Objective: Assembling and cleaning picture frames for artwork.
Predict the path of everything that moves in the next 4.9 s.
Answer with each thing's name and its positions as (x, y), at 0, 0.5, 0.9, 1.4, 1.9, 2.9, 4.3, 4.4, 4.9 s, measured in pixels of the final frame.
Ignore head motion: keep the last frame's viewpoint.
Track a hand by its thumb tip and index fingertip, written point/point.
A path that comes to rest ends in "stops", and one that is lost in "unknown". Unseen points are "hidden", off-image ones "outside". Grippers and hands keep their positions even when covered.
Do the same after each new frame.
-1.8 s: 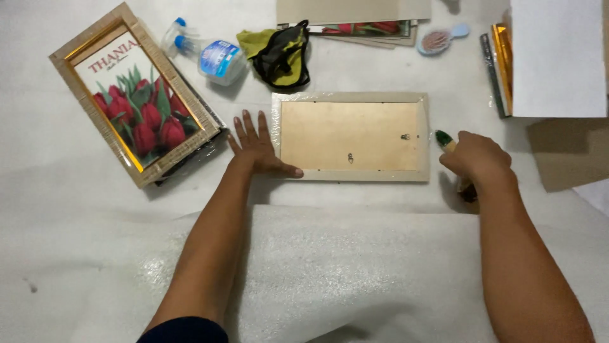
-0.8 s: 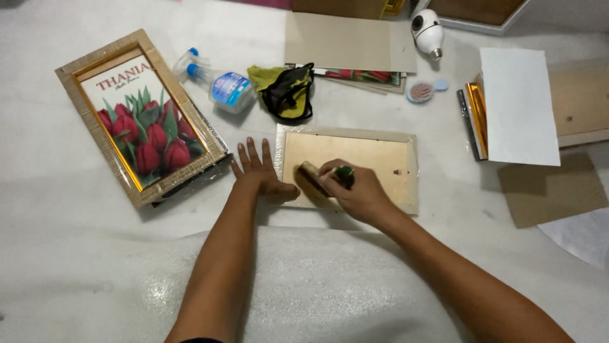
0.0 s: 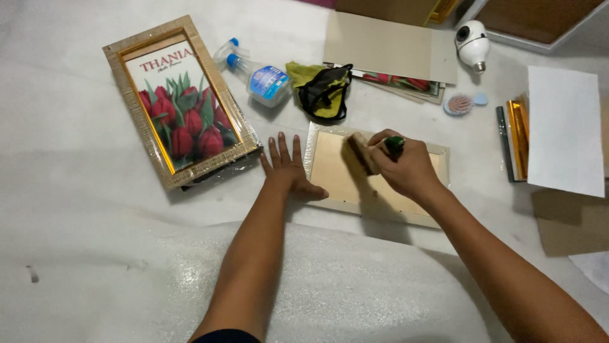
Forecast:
wide paintbrush with green-tipped handle: (366, 152) (343, 153) (414, 185) (438, 177) (466, 190) (486, 206) stops
yellow-green and black cleaning cloth: (321, 91) (321, 91) (321, 91) (321, 91) (321, 91) (321, 91) (331, 145) (339, 163) (371, 164)
right hand: (377, 151)/(372, 147) (349, 158)/(347, 151) (426, 184)/(420, 181) (445, 180)/(443, 175) (472, 161)/(470, 176) (325, 107)/(340, 73) (327, 153)/(319, 141) (346, 168)/(333, 155) (376, 175)/(361, 155)

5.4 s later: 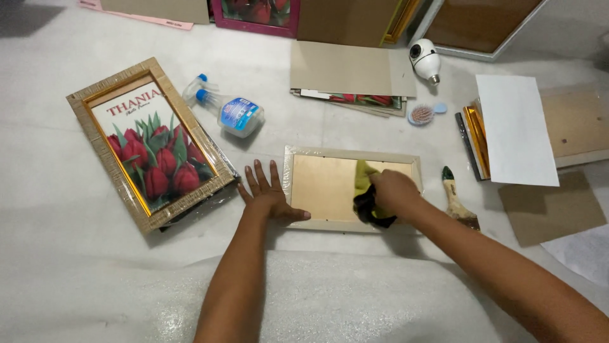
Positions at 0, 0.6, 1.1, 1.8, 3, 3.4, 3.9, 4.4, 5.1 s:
light wooden picture frame with tulip print: (352, 190) (352, 190) (352, 190) (352, 190) (360, 184) (358, 183) (360, 185) (380, 175) (377, 156)
yellow-green and black cleaning cloth: (373, 195) (356, 234) (422, 238) (339, 213) (416, 222) (407, 222) (412, 226) (419, 211) (433, 199)
left hand: (309, 216)/(272, 163) (309, 215)/(272, 161) (311, 215)/(273, 161) (310, 216)/(270, 162) (318, 178)/(287, 164) (309, 183)/(281, 177) (307, 181)/(294, 173) (319, 173)/(314, 160) (297, 148)/(291, 142)
right hand: (379, 193)/(375, 184) (366, 239)/(375, 235) (432, 230)/(436, 228) (335, 213)/(332, 202) (412, 203)/(423, 189) (412, 202)/(424, 195) (415, 204)/(424, 199) (431, 184)/(452, 173) (451, 182)/(447, 163)

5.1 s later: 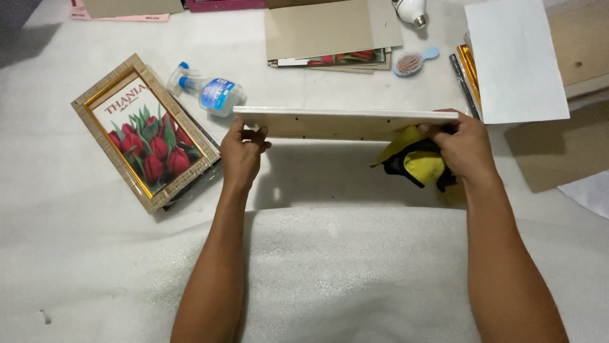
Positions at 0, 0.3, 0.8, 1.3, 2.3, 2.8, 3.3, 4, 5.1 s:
light wooden picture frame with tulip print: (344, 124) (341, 117) (349, 111) (348, 121) (350, 124) (370, 145) (372, 147) (347, 127) (327, 132)
yellow-green and black cleaning cloth: (417, 162) (423, 166) (433, 166) (419, 133) (373, 115) (383, 95) (416, 92) (383, 124) (391, 138)
left hand: (264, 128)/(258, 122) (259, 139)/(254, 129) (253, 137)/(261, 131) (283, 158)/(278, 140) (290, 167)/(293, 145) (304, 181)/(313, 166) (301, 182)/(318, 158) (289, 169)/(291, 152) (266, 165)/(271, 136)
right hand: (430, 141)/(424, 121) (436, 140)/(430, 112) (452, 125)/(474, 93) (397, 143)/(417, 116) (359, 157)/(362, 118) (371, 140)/(381, 90) (399, 126)/(421, 78) (366, 165)/(366, 133) (389, 169)/(387, 143)

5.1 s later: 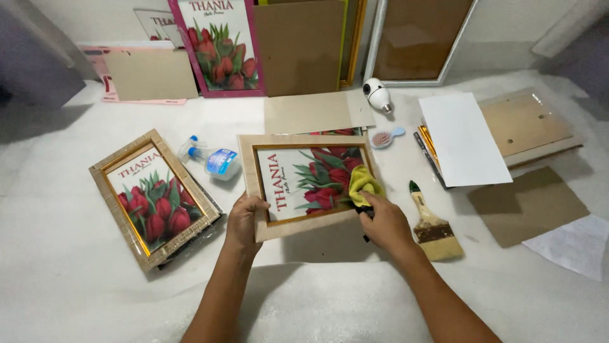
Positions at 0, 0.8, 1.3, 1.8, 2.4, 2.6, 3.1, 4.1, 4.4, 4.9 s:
light wooden picture frame with tulip print: (312, 183) (283, 191) (273, 188) (265, 241) (275, 147) (307, 117) (286, 172) (314, 182) (319, 168) (326, 172)
yellow-green and black cleaning cloth: (364, 188) (402, 311) (442, 277) (361, 192) (357, 219) (342, 219) (331, 172) (313, 129) (277, 149) (277, 163)
left hand: (262, 210)/(266, 186) (230, 214)/(233, 197) (218, 225)/(220, 209) (210, 298)/(213, 295) (227, 179)/(226, 170) (258, 151)/(257, 128) (253, 205)/(253, 185) (273, 216)/(276, 204) (279, 199)/(283, 181) (279, 200)/(283, 189)
right hand: (365, 213)/(362, 192) (389, 237)/(383, 216) (394, 185)/(390, 169) (353, 176)/(359, 171) (368, 211)/(366, 196) (367, 213)/(365, 213) (384, 182)/(383, 170) (336, 180)/(323, 165) (296, 200)/(278, 179) (299, 215)/(281, 189)

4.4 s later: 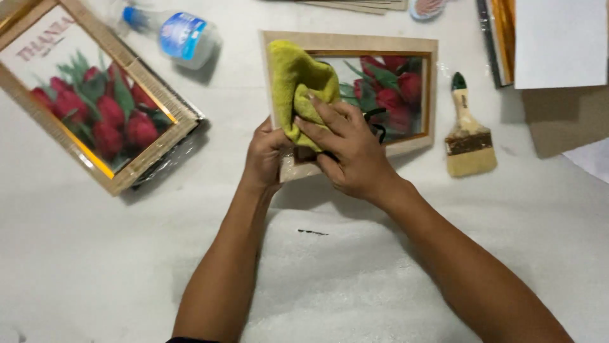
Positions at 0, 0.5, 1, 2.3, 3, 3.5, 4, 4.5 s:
light wooden picture frame with tulip print: (352, 100) (362, 105) (374, 115) (302, 89) (340, 51) (267, 144) (256, 120) (220, 105)
yellow-green and black cleaning cloth: (304, 93) (296, 112) (314, 75) (407, 127) stops
left hand: (293, 145)/(297, 116) (291, 143)/(296, 127) (292, 159)/(299, 136) (189, 141)/(193, 127) (214, 102)/(235, 83) (227, 127)/(240, 102) (219, 138)/(212, 77) (213, 121)/(196, 70)
right hand: (317, 148)/(293, 120) (318, 165)/(296, 132) (355, 119)/(339, 82) (462, 103)/(438, 71) (446, 117)/(443, 118) (339, 235)/(297, 211) (352, 145)/(355, 125) (337, 107)/(337, 118)

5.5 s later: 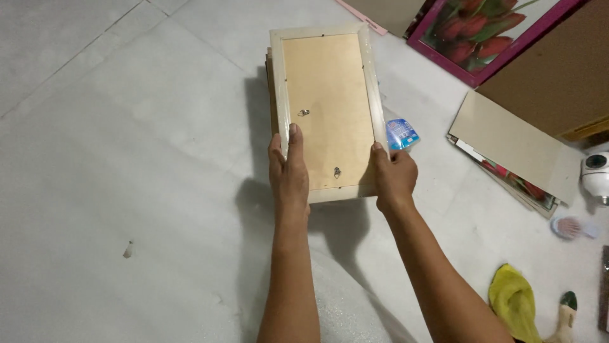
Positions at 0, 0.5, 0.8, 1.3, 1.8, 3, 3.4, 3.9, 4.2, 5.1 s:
light wooden picture frame with tulip print: (326, 112) (322, 119) (321, 120) (319, 122) (308, 120) stops
yellow-green and black cleaning cloth: (514, 305) (514, 305) (514, 305) (514, 305) (514, 305) (514, 305) (514, 305) (514, 305) (514, 305) outside
left hand: (295, 123)/(278, 137) (299, 119)/(283, 135) (300, 119)/(287, 136) (305, 120)/(285, 139) (449, 204)/(437, 171) (437, 279)/(427, 222) (463, 247)/(435, 220) (459, 253)/(436, 226) (456, 253)/(434, 225) (452, 250)/(428, 224)
right hand: (373, 145)/(378, 159) (367, 149)/(368, 161) (366, 150)/(371, 161) (369, 162)/(377, 162) outside outside outside outside outside (533, 330)/(554, 305)

